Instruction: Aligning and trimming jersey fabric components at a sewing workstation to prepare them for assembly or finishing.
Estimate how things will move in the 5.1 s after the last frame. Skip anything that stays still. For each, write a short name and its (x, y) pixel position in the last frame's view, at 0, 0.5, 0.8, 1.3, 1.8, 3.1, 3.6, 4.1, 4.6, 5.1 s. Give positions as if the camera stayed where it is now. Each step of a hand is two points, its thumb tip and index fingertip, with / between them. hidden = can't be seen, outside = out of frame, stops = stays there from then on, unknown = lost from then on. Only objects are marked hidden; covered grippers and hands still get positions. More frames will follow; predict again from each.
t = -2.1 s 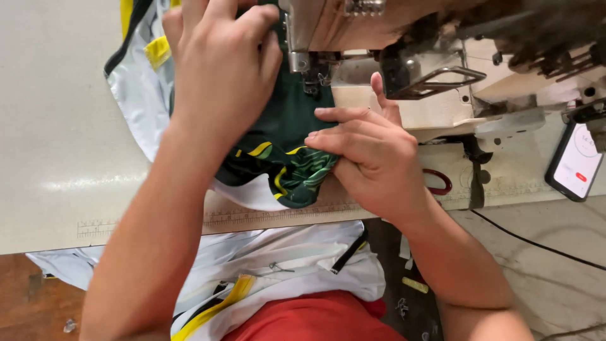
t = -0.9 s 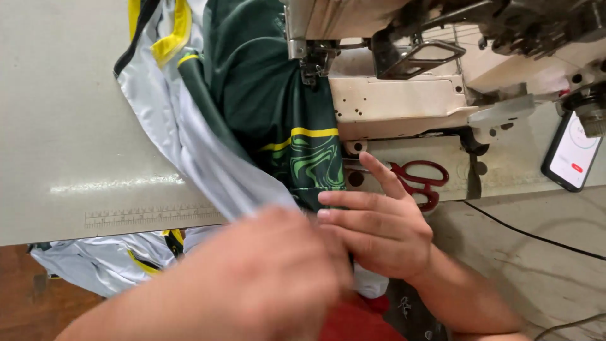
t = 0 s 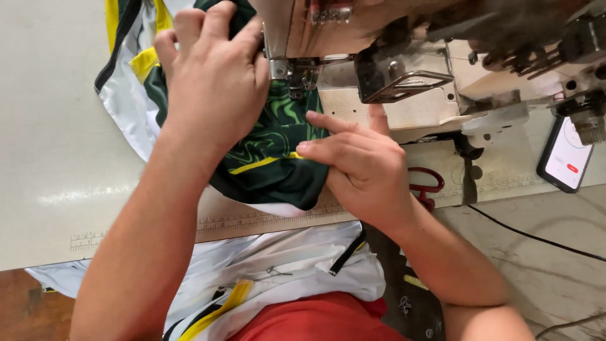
green and white jersey with yellow trim: (256, 133) (198, 110) (212, 137) (226, 106) (250, 148) (156, 131) (174, 144) (176, 142) (178, 130) (160, 141)
left hand: (259, 58)/(262, 42) (104, 130)/(125, 127) (285, 316)/(301, 296) (278, 113)/(271, 82) (269, 75)/(270, 42) (127, 166)/(118, 166) (288, 169)/(279, 159) (271, 100)/(265, 71) (264, 175)/(260, 172) (125, 186)/(96, 192)
right hand: (334, 151)/(301, 157) (295, 156)/(302, 157) (310, 205)/(286, 204) (342, 199)/(311, 208) (328, 165)/(299, 174) (288, 155)/(293, 149) (335, 241)/(316, 248) (329, 185)/(305, 196) (314, 146)/(302, 153) (304, 157)/(301, 157)

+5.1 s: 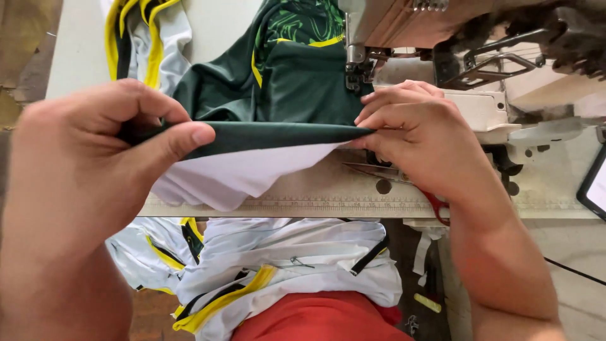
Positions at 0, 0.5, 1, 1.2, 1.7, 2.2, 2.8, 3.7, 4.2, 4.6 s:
green and white jersey with yellow trim: (241, 104) (273, 98) (256, 110) (265, 111) (261, 98) (264, 98) (289, 123) (249, 111) (240, 112) (246, 104)
left hand: (210, 138)/(187, 139) (363, 168)/(349, 171) (336, 86)/(335, 59) (329, 55)/(331, 34) (287, 202)/(266, 198) (318, 233)/(284, 227) (400, 294)/(353, 307) (339, 146)/(336, 118) (352, 149)/(344, 117) (351, 147)/(344, 117)
right hand: (359, 139)/(356, 138) (385, 209)/(360, 211) (383, 165)/(357, 172) (380, 145)/(357, 153) (366, 147)/(360, 147) (363, 143)/(352, 144) (393, 222)/(365, 222) (359, 208)/(344, 206) (356, 199)/(339, 198) (355, 199)/(340, 197)

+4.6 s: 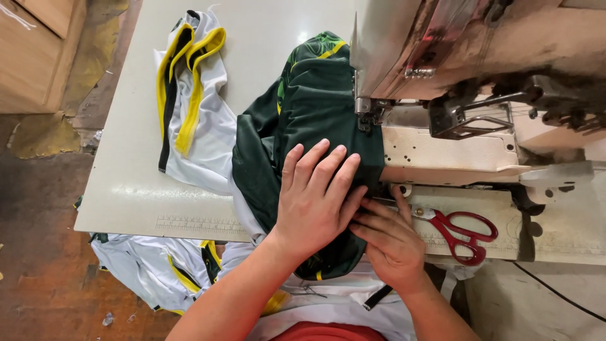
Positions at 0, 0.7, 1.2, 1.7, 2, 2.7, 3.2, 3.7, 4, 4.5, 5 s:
green and white jersey with yellow trim: (270, 142) (268, 142) (267, 143) (265, 148) (270, 154) (285, 141) (289, 151) (288, 149) (278, 158) (301, 156) (297, 147)
left hand: (363, 182)/(356, 156) (360, 182)/(356, 157) (360, 184)/(356, 159) (363, 187)/(356, 161) (365, 189)/(364, 163) (354, 169)/(359, 155) (351, 106)/(353, 94) (309, 271)/(288, 270) (277, 283)/(248, 280) (363, 194)/(358, 186) (354, 142)/(356, 114)
right hand: (368, 231)/(353, 229) (366, 231)/(352, 227) (367, 231)/(352, 229) (369, 240)/(354, 238) (388, 261)/(368, 263) (386, 250)/(370, 249) (385, 196)/(367, 199) (374, 189)/(364, 192) (374, 191)/(362, 193) (403, 274)/(377, 272) (392, 227)/(369, 228)

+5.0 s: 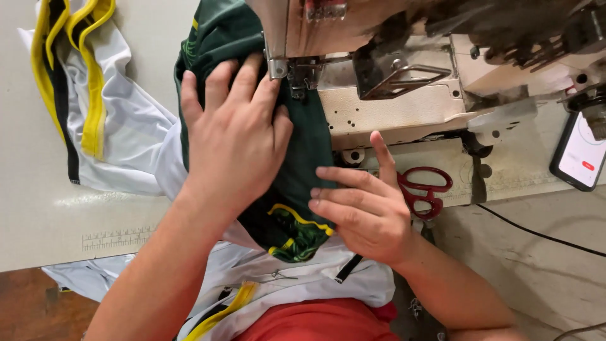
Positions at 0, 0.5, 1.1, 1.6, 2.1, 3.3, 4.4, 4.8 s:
green and white jersey with yellow trim: (208, 128) (213, 126) (200, 133) (199, 121) (212, 113) (188, 121) (200, 121) (185, 97)
red-handled scissors: (402, 184) (402, 184) (402, 184) (402, 184) (402, 184) (390, 246) (366, 232) (341, 240)
left hand: (281, 110)/(278, 76) (308, 253)/(277, 241) (294, 212)/(289, 214) (280, 124)/(275, 92) (310, 196)/(300, 182) (281, 164)/(277, 179) (216, 217)/(207, 225) (235, 128)/(224, 112)
right hand: (334, 202)/(310, 207) (333, 169)/(304, 178) (331, 260)/(305, 258) (333, 225)/(311, 221) (314, 205)/(305, 188) (412, 293)/(409, 288) (391, 277)/(369, 277) (369, 287)/(349, 287)

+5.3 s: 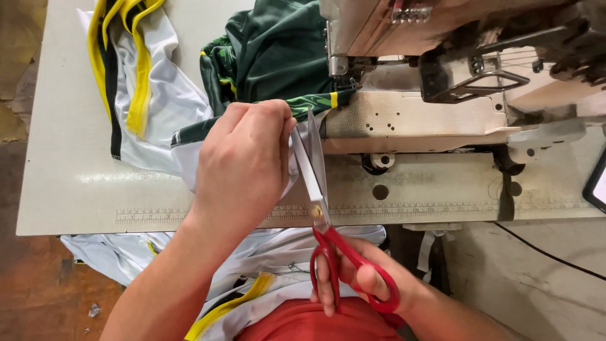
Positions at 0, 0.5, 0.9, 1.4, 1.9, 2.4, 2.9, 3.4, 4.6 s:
green and white jersey with yellow trim: (237, 90) (242, 105) (248, 96) (260, 108) (258, 101) (254, 98) (259, 102) (253, 96) (250, 94)
red-handled scissors: (324, 227) (363, 232) (379, 184) (442, 187) stops
left hand: (285, 118)/(285, 129) (179, 97)/(167, 82) (220, 135)/(212, 154) (350, 171)/(330, 151) (356, 157)/(329, 116) (355, 132)/(334, 115) (360, 198)/(358, 182) (323, 130)/(322, 138) (356, 138)/(329, 106)
right hand: (373, 275)/(324, 280) (374, 274)/(386, 265) (403, 217)/(401, 185) (385, 241)/(354, 225) (373, 220)/(355, 208) (365, 191)/(349, 185) (362, 191)/(348, 179) (369, 185)/(351, 180) (372, 180)/(357, 178)

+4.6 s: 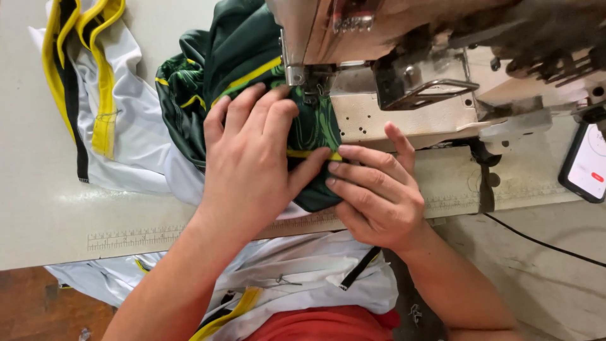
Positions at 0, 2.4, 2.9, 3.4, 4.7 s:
green and white jersey with yellow trim: (208, 109) (192, 113) (182, 104) (183, 116) (170, 99)
red-handled scissors: (411, 189) (411, 189) (411, 189) (357, 191) (335, 230)
left hand: (323, 146)/(293, 115) (324, 135)/(272, 70) (296, 103)/(263, 30) (283, 149)/(280, 145) (239, 119)/(221, 99)
right hand: (342, 188)/(327, 186) outside (562, 269)/(563, 236) (390, 222)/(391, 201) (378, 275)/(370, 279)

